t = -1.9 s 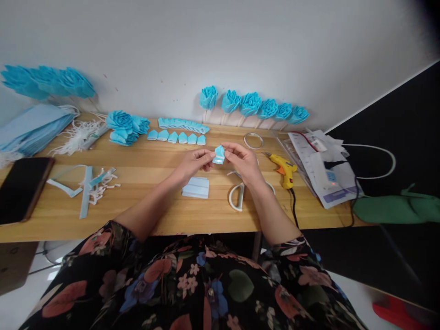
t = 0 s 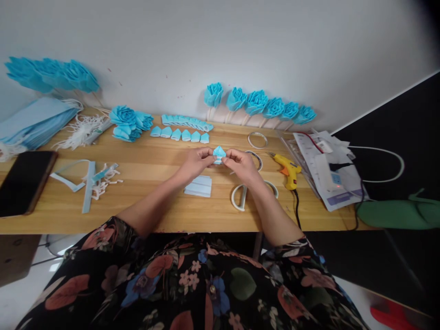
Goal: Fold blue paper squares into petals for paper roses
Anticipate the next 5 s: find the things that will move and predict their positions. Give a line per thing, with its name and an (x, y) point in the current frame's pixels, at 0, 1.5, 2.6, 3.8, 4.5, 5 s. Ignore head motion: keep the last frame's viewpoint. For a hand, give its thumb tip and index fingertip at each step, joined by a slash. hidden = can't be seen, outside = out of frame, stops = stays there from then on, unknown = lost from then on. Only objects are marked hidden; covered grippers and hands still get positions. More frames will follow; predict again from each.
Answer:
left hand: (221, 157)/(215, 160) (218, 157)/(214, 159) (215, 153)/(212, 157) stops

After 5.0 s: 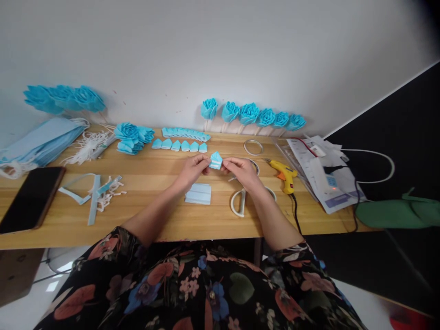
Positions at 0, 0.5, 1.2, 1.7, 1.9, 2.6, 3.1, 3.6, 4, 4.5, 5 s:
folded blue paper petal: (216, 160) (219, 165) (219, 170) (214, 172) (215, 175) (218, 159) (215, 159) (215, 160) (216, 160) (224, 155) (222, 157)
left hand: (212, 160)/(209, 167) (215, 163)/(213, 169) (217, 167)/(214, 172) (216, 163)/(212, 163) (219, 167)/(215, 165) (217, 163)/(217, 168) (216, 163)/(215, 166) (212, 164)/(215, 166) (211, 163)/(213, 166) (199, 151)/(200, 155) (115, 187)/(111, 196)
right hand: (222, 162)/(221, 169) (223, 159)/(222, 166) (223, 161)/(217, 160) (219, 167)/(215, 169) (217, 170)/(217, 174) (223, 161)/(221, 163) (219, 163)/(217, 164) (219, 164)/(217, 164) (219, 163)/(218, 163) (228, 155)/(228, 156) (226, 157)/(226, 157)

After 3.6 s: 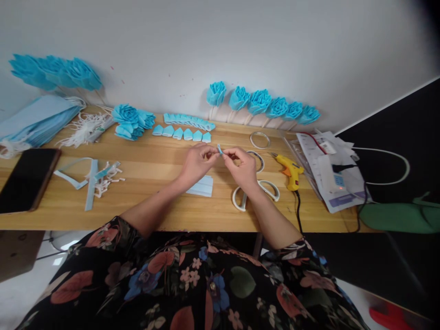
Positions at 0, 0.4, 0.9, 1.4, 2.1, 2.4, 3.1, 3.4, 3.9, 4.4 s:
folded blue paper petal: (220, 150) (220, 151) (229, 146) (227, 147) (222, 155) (221, 162) (222, 157) stops
left hand: (216, 155)/(219, 158) (215, 154)/(217, 157) (203, 140)/(204, 144) (113, 174)/(109, 182) (220, 151)/(218, 153) (218, 156)/(215, 159) (219, 153)/(218, 157) (220, 153)/(219, 154) (218, 153)/(220, 155) (139, 164)/(140, 167)
right hand: (224, 156)/(221, 155) (224, 154)/(222, 155) (234, 146)/(234, 147) (232, 148)/(232, 148) (225, 153)/(224, 154) (226, 153)/(223, 157) (226, 153)/(224, 157) (224, 155)/(221, 156) (224, 155)/(220, 156) (227, 152)/(225, 153)

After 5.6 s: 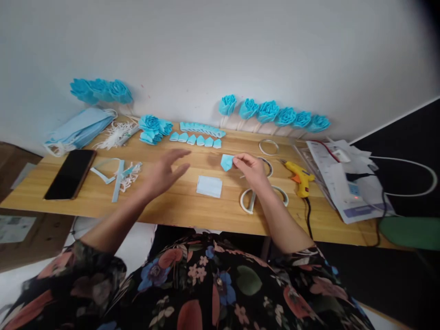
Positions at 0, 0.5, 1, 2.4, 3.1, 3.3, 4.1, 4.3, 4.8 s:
folded blue paper petal: (227, 162) (227, 165) (230, 154) (226, 162) (238, 143) (235, 141) (229, 137) stops
left hand: (189, 163)/(190, 153) (223, 159)/(221, 161) (224, 149)/(219, 155) (217, 152)/(215, 156) (216, 135)/(218, 134) (216, 137)/(217, 138) (215, 137)/(215, 142) stops
right hand: (233, 159)/(232, 162) (232, 160)/(230, 163) (240, 153)/(234, 158) (232, 161)/(230, 163) (242, 138)/(240, 140) (238, 136)/(238, 139) (232, 133)/(232, 136) (229, 134)/(230, 137) (227, 132)/(225, 136)

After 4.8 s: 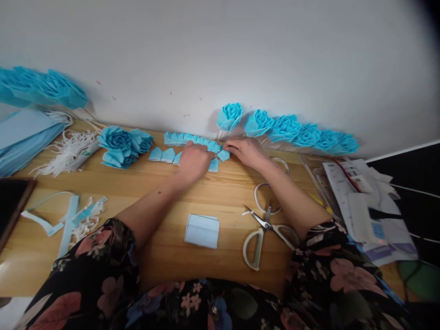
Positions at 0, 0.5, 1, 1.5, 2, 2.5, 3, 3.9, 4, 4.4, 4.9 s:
left hand: (210, 156)/(211, 159) (210, 156)/(210, 160) (211, 157)/(214, 159) (210, 159)/(212, 161) (210, 158)/(214, 160) (210, 158)/(214, 160) (210, 158)/(214, 160) (210, 158)/(213, 160) (210, 159)/(214, 160) (209, 158)/(215, 159) (210, 153)/(217, 152)
right hand: (226, 148)/(223, 151) (223, 147)/(221, 151) (223, 146)/(221, 151) (237, 146)/(222, 144) (233, 149)/(223, 150) (240, 151)/(225, 146) (234, 158)/(221, 158) (238, 150)/(226, 146) (241, 154)/(228, 150) (237, 162)/(223, 158) (241, 160)/(225, 155)

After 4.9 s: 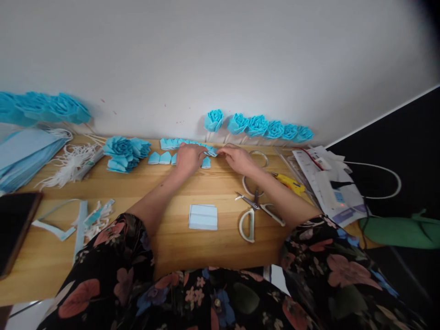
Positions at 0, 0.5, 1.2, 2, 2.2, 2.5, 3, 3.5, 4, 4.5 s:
light blue paper square: (203, 216) (203, 216) (203, 216) (203, 216) (203, 216) (203, 216) (203, 216) (203, 216) (206, 221) (212, 210)
left hand: (202, 152)/(207, 151) (205, 155)/(212, 154) (207, 151)/(213, 148) (198, 149)/(202, 148) (197, 167)/(200, 164) (207, 168)/(210, 162) (199, 168)/(206, 162) (202, 193)/(206, 187) (206, 204)/(209, 198) (206, 206)/(210, 195)
right hand: (228, 156)/(214, 153) (227, 160)/(215, 158) (271, 173)/(259, 168) (286, 227)/(273, 219) (264, 222)/(251, 217) (245, 212)/(231, 207) (247, 215)/(234, 211) (207, 209)/(208, 205) (211, 211)/(211, 212) (220, 201)/(217, 200)

